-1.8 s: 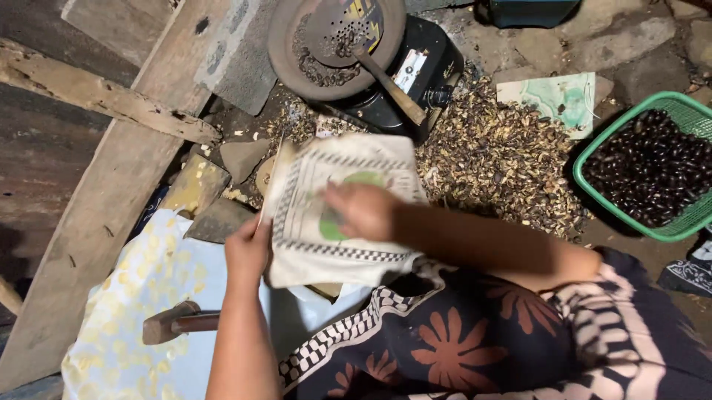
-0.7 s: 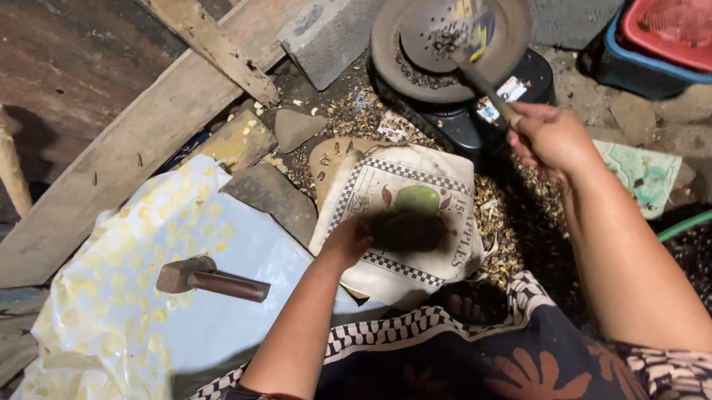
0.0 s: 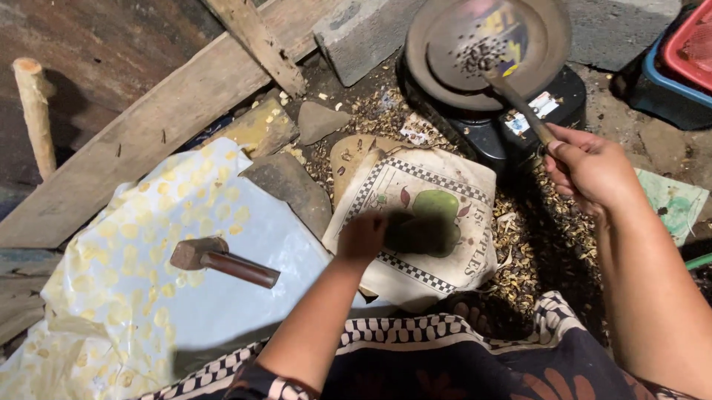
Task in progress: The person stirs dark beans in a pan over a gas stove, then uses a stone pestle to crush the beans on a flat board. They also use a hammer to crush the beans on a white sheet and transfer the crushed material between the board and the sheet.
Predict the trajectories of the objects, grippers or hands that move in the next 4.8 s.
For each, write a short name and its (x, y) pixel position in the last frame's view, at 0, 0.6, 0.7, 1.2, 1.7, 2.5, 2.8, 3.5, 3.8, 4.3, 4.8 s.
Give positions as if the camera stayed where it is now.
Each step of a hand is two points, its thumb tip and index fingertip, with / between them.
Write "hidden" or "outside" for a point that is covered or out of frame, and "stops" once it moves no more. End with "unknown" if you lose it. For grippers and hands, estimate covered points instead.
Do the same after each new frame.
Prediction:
perforated metal ladle with wooden handle: (494, 78) (441, 145) (498, 71) (502, 80) (512, 41) (510, 81) stops
round grey stone pestle: (421, 236) (421, 236) (421, 236) (421, 236) (421, 236) (452, 213) (426, 208) (405, 200) (409, 197) (406, 195) (420, 196)
left hand: (384, 216)/(381, 218) (411, 218)/(399, 183) (407, 210)/(406, 196) (398, 214)/(399, 207) (397, 216)/(401, 206) (417, 223)/(412, 210) (390, 211)/(393, 204) (385, 216)/(384, 203) (383, 211)/(381, 203) (380, 222)/(373, 201) (390, 213)/(385, 206)
right hand: (554, 145)/(542, 127) (555, 223)/(541, 187) (585, 161)/(579, 127) (553, 124)/(545, 115) (564, 127)/(566, 98) (442, 231)/(451, 205) (413, 225)/(414, 196) (394, 212)/(396, 187) (397, 210)/(403, 187) (395, 208)/(397, 182) (411, 210)/(416, 185)

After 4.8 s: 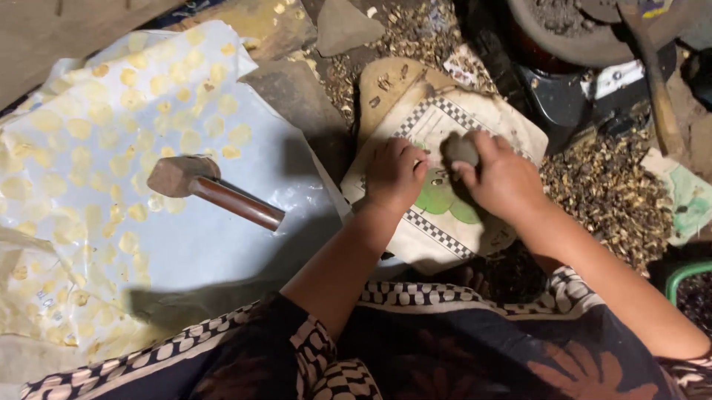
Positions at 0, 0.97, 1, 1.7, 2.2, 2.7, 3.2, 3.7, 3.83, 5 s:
round grey stone pestle: (461, 152) (436, 157) (438, 156) (426, 156) (417, 146) (472, 137) (454, 135) (462, 152) (493, 148) (507, 164)
left hand: (423, 166)/(421, 158) (413, 162)/(411, 152) (415, 162)/(413, 153) (405, 163)/(400, 151) (390, 164)/(396, 157) (430, 149)/(437, 132) (444, 197)/(423, 138) (443, 202)/(426, 145) (440, 197)/(430, 160) (393, 180)/(400, 166)
right hand: (459, 171)/(469, 141) (435, 175)/(437, 144) (437, 177)/(439, 145) (425, 175)/(425, 142) (418, 163)/(423, 134) (467, 153)/(484, 126) (451, 154)/(461, 125) (459, 173)/(474, 147) (489, 173)/(500, 135) (419, 163)/(421, 163)

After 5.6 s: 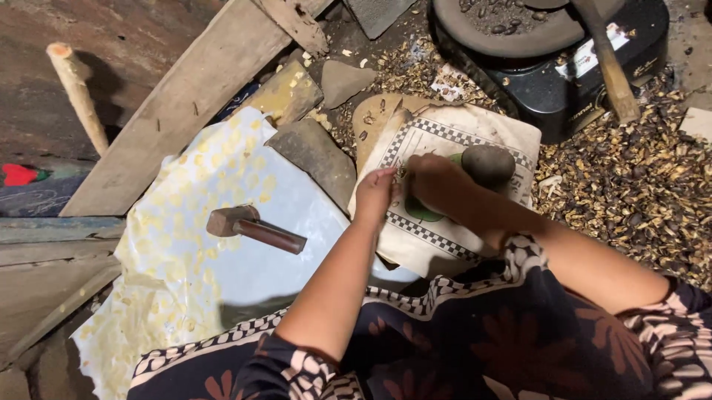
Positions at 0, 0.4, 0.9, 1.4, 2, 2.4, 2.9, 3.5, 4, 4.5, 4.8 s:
hammer with brown handle: (254, 228) (254, 228) (249, 223) (288, 170) (274, 143) (272, 138) (265, 129) (276, 138) (270, 118) (297, 174) (294, 179)
left hand: (394, 175)/(396, 174) (343, 143)/(354, 139) (204, 217)/(217, 211) (240, 192)/(242, 185) (215, 215)/(204, 207) (225, 218)/(215, 213) (277, 184)/(272, 183) (212, 223)/(209, 218) (273, 201)/(255, 184) (210, 236)/(202, 236) (214, 235)/(207, 235)
right hand: (404, 183)/(410, 184) (426, 158)/(429, 151) (239, 249)/(246, 229) (261, 200)/(279, 188) (253, 171)/(277, 163) (252, 158)/(269, 148) (244, 159)/(257, 153) (252, 170)/(273, 157) (253, 155)/(267, 160) (269, 200)/(292, 178) (262, 200)/(274, 188)

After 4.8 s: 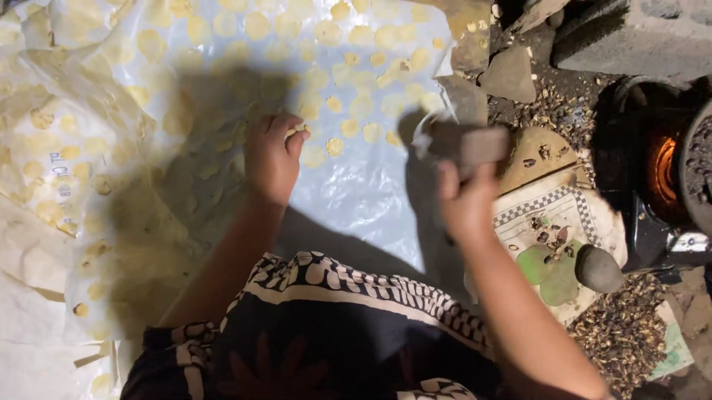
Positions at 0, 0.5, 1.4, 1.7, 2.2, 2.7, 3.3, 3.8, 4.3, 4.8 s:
hammer with brown handle: (465, 159) (442, 160) (450, 155) (437, 149) (397, 162) (390, 148) (368, 163) (357, 147) (374, 152) (365, 180)
left hand: (308, 132)/(297, 123) (368, 159)/(370, 148) (303, 125)/(306, 121) (363, 158)/(368, 137) (293, 148)/(289, 129) (335, 164)/(339, 157) (298, 132)/(270, 100) (297, 133)/(272, 96) (301, 132)/(278, 96) (299, 91)/(269, 52)
right hand: (438, 160)/(462, 160) (429, 173)/(447, 172) (429, 175)/(449, 156) (422, 164)/(437, 159) (389, 181)/(412, 175) (378, 176)/(400, 168) (363, 184)/(377, 172) (351, 167)/(376, 165) (365, 178)/(385, 167) (362, 204)/(385, 201)

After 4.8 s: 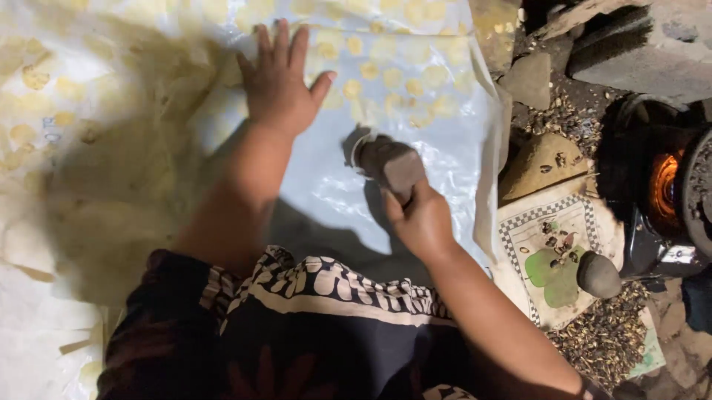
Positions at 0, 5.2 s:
white plastic sheet with yellow discs: (261, 128) (272, 80)
right hand: (389, 196)/(410, 195) outside

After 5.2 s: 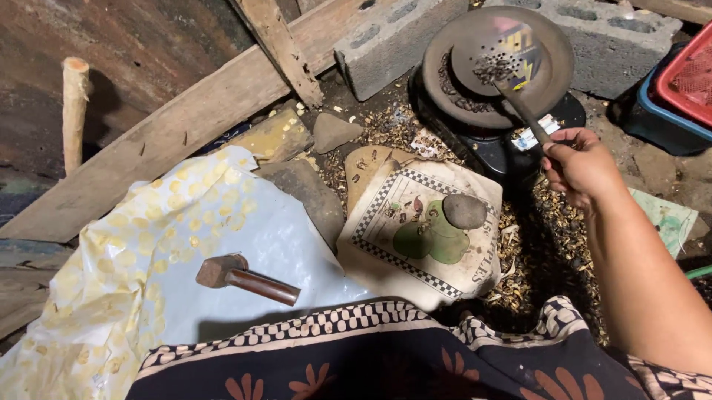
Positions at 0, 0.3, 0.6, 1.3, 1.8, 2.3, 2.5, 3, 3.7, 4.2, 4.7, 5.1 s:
perforated metal ladle with wooden handle: (503, 87) (503, 87) (502, 99) (498, 98) (498, 98) (498, 98) (498, 98) (497, 90) (501, 105) (453, 184) (479, 99) (479, 99)
right hand: (546, 148)/(554, 139) (547, 142)/(556, 135) (540, 144)/(545, 141) (572, 326)/(561, 302) outside (538, 198)/(553, 195) (534, 135)/(581, 141) (543, 139)/(543, 149) (554, 165)/(543, 154) (552, 246)/(534, 213) (479, 184)/(486, 177) (453, 219)/(457, 197)

